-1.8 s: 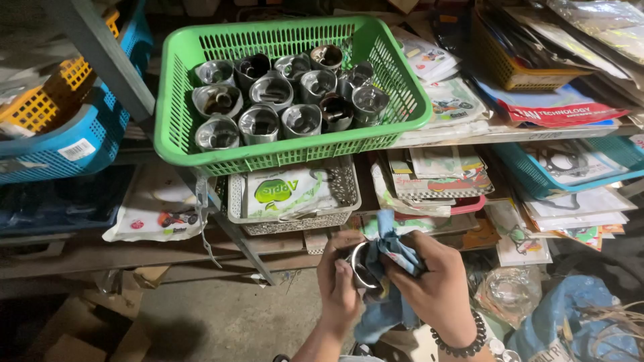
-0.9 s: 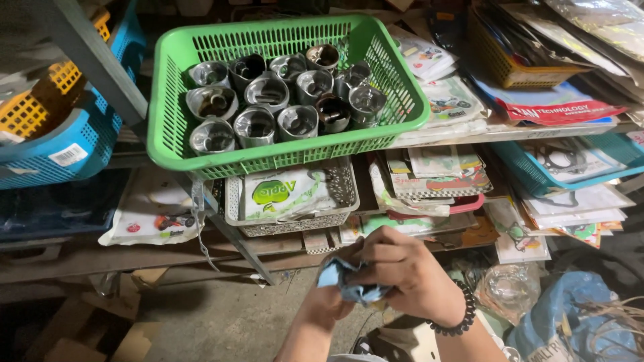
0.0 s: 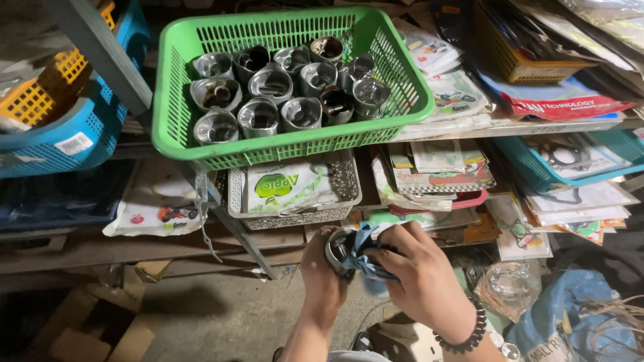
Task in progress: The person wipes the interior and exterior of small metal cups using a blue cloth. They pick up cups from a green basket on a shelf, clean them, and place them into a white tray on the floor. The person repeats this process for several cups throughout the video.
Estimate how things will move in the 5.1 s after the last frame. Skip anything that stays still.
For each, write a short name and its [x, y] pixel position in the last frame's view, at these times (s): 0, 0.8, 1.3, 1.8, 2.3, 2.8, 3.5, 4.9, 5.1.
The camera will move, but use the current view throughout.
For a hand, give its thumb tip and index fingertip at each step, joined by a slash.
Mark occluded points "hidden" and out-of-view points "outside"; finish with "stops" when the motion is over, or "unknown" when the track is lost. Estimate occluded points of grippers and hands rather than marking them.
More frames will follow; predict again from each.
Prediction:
blue cloth: [368, 257] [376, 252] [379, 268] [374, 256] [380, 256] [379, 270] [382, 254] [366, 269] [359, 274]
small metal cup (piston): [342, 251] [352, 249] [357, 237] [342, 237] [348, 236] [349, 245] [337, 246] [329, 249] [331, 243]
left hand: [361, 245]/[344, 231] [330, 232]/[355, 231] [336, 241]/[358, 212] [317, 239]/[339, 217] [328, 242]/[345, 216] [325, 251]/[347, 224] [303, 245]/[332, 222] [345, 262]/[334, 222] [329, 251]/[327, 224]
right hand: [390, 275]/[368, 254] [375, 262]/[370, 241] [374, 272]/[376, 262] [379, 268]/[366, 241] [377, 262]/[378, 240] [367, 279]/[376, 263] [377, 260]/[378, 238] [360, 254]/[354, 244] [344, 288]/[344, 281]

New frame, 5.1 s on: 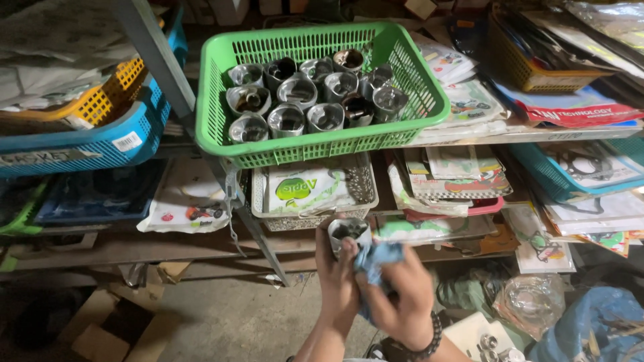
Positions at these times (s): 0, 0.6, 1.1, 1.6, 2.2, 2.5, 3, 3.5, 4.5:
blue cloth: [376, 263] [388, 264] [389, 268] [384, 276] [392, 276] [395, 276] [391, 279] [389, 283] [409, 280]
small metal cup (piston): [349, 237] [363, 243] [369, 244] [370, 245] [370, 248] [384, 245] [376, 244] [374, 248] [384, 279]
left hand: [348, 243]/[345, 220] [336, 242]/[363, 215] [347, 252]/[350, 212] [359, 240]/[374, 225] [374, 265]/[360, 227] [371, 257]/[378, 226] [372, 250]/[372, 222] [367, 256]/[376, 229] [404, 317]/[391, 251]
right hand: [362, 277]/[362, 270] [398, 254]/[399, 247] [394, 266]/[397, 261] [384, 271]/[393, 276] [404, 248]/[413, 255] [406, 280]/[414, 271] [393, 282]/[400, 278] [403, 265]/[414, 274] [401, 266]/[399, 257]

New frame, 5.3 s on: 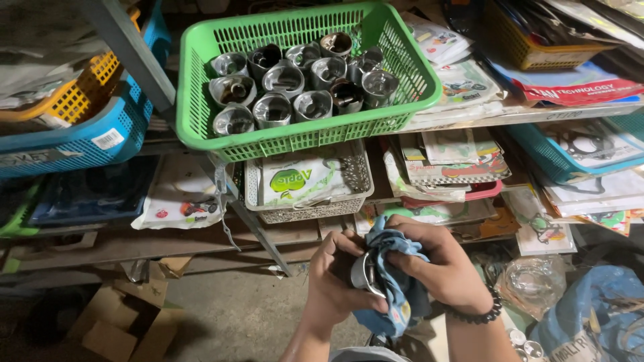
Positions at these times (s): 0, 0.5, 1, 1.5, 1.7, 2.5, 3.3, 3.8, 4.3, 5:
blue cloth: [394, 274] [385, 271] [377, 236] [387, 247] [382, 254] [387, 245] [384, 237] [381, 262] [369, 251] [383, 238]
small metal cup (piston): [366, 273] [358, 261] [357, 245] [357, 239] [362, 250] [354, 231] [354, 235] [360, 266] [360, 271] [351, 213]
left hand: [382, 306]/[357, 259] [368, 283]/[352, 251] [375, 265]/[360, 231] [379, 261]/[359, 227] [369, 267]/[363, 240] [357, 260]/[346, 221] [371, 261]/[348, 229] [354, 252]/[367, 231] [352, 241]/[379, 213] [355, 228]/[332, 190]
right hand: [397, 264]/[383, 255] [385, 250]/[374, 240] [374, 231]/[372, 222] [393, 229]/[393, 227] [388, 245]/[383, 231] [404, 216]/[395, 189] [394, 233]/[386, 216] [376, 248]/[372, 229] [378, 247]/[364, 233] [371, 250]/[370, 239]

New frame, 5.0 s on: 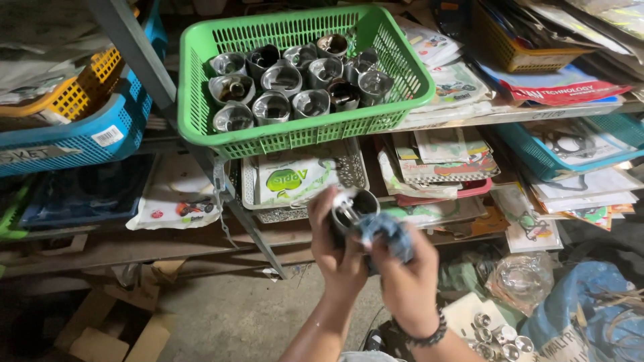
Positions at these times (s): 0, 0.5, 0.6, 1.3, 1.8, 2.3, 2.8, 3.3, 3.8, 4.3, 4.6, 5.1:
blue cloth: [385, 237] [393, 226] [402, 229] [400, 236] [403, 230] [415, 224] [440, 161] [429, 121] [407, 112] [408, 117] stops
small metal cup (piston): [354, 212] [355, 214] [366, 217] [365, 217] [372, 209] [374, 191] [398, 132] [384, 84] [349, 41] hidden hidden hidden
left hand: [359, 227]/[336, 190] [360, 228]/[344, 197] [373, 231]/[356, 202] [367, 231]/[360, 197] [376, 228]/[360, 184] [374, 208]/[359, 168] [401, 152]/[383, 118] [399, 99]/[379, 69] [336, 58]/[351, 48] [326, 27]/[331, 27] [330, 12]/[333, 16] [329, 20]/[333, 21]
right hand: [373, 249]/[373, 239] [387, 237]/[393, 223] [396, 227]/[398, 210] [394, 236]/[411, 233] [409, 223]/[412, 190] [406, 201]/[409, 197] [421, 162]/[443, 133] [417, 104]/[417, 80] [399, 61]/[386, 43] [380, 28]/[377, 23] [372, 20]/[379, 16] [372, 33]/[363, 18]

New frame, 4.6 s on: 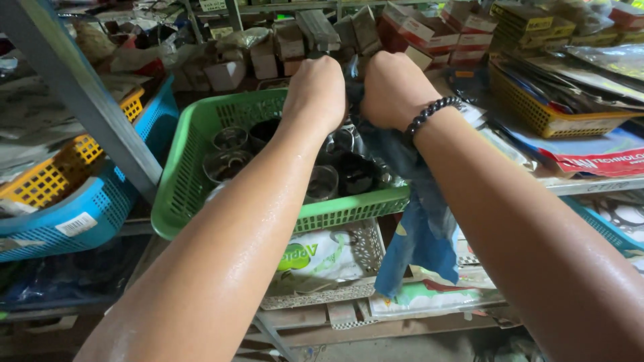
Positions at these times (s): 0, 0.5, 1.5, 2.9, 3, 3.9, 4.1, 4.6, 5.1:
blue cloth: [419, 201] [419, 203] outside outside outside outside outside outside outside
left hand: [325, 92]/[329, 96] [325, 100]/[330, 100] outside outside outside outside outside outside outside
right hand: [373, 97]/[381, 93] [373, 111]/[364, 96] outside outside outside outside outside outside outside

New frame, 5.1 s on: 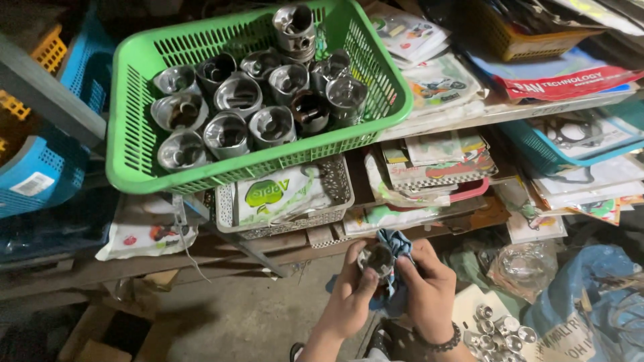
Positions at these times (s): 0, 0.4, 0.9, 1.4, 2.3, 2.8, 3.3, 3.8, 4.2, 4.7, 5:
blue cloth: [390, 269] [391, 265] [377, 278] [380, 287] [384, 283] [377, 274] [378, 294] [355, 280] [363, 273] [351, 278] [355, 288]
small metal cup (piston): [376, 261] [380, 259] [358, 256] [360, 263] [357, 272] [349, 262] [350, 277] [342, 263] [345, 260] [342, 255] [340, 254]
left hand: [370, 269]/[372, 243] [371, 260]/[385, 237] [341, 248]/[368, 236] [335, 250]/[362, 244] [344, 271]/[367, 249] [318, 259]/[365, 244] [362, 284]/[377, 262] [323, 251]/[356, 250] [324, 244]/[356, 243] [320, 242]/[356, 241] [310, 240]/[356, 234]
right hand: [399, 264]/[396, 255] [399, 248]/[390, 246] [383, 249]/[378, 244] [383, 276]/[387, 265] [386, 288]/[387, 279] [380, 291]/[376, 271] [367, 310]/[368, 296] [349, 297]/[343, 292] [362, 286]/[357, 274] [356, 299]/[356, 296] [362, 300]/[358, 290]

